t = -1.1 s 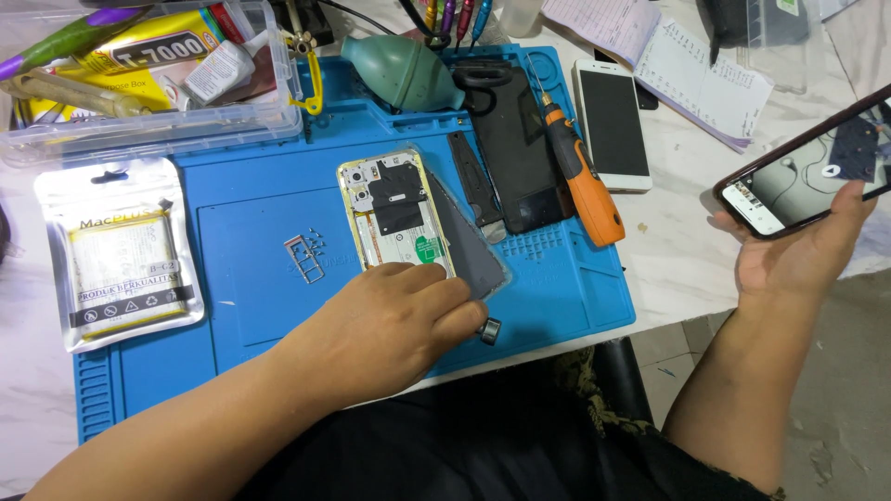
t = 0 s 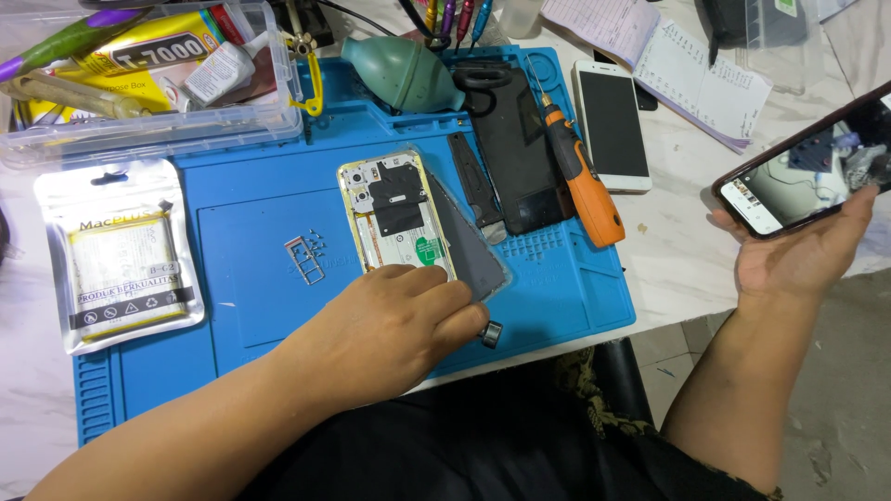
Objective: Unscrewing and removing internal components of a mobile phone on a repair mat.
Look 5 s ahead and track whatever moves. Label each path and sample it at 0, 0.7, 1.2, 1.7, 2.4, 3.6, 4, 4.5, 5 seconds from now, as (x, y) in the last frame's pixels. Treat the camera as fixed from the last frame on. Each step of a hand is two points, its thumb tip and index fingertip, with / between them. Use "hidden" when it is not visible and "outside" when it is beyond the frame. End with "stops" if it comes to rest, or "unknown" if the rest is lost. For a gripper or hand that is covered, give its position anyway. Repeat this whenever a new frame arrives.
smartphone in a dark case: (817, 161) (817, 160) (816, 158) (818, 157) (816, 154) (813, 146) (818, 134) (873, 28) (831, 93)
left hand: (460, 316)/(457, 324) (464, 316)/(457, 322) (461, 316)/(458, 323) (461, 315)/(455, 323) (462, 316)/(458, 323) (460, 316)/(457, 323) (462, 317)/(464, 319) (474, 327)/(461, 327) (469, 314)/(469, 303)
right hand: (868, 192)/(818, 146) (782, 215)/(852, 149) (773, 223)/(844, 149) (776, 221)/(843, 149) (853, 180)/(837, 151) (842, 180)/(836, 150) (843, 171)/(825, 142) (890, 69)/(867, 46) (868, 109)/(851, 98)

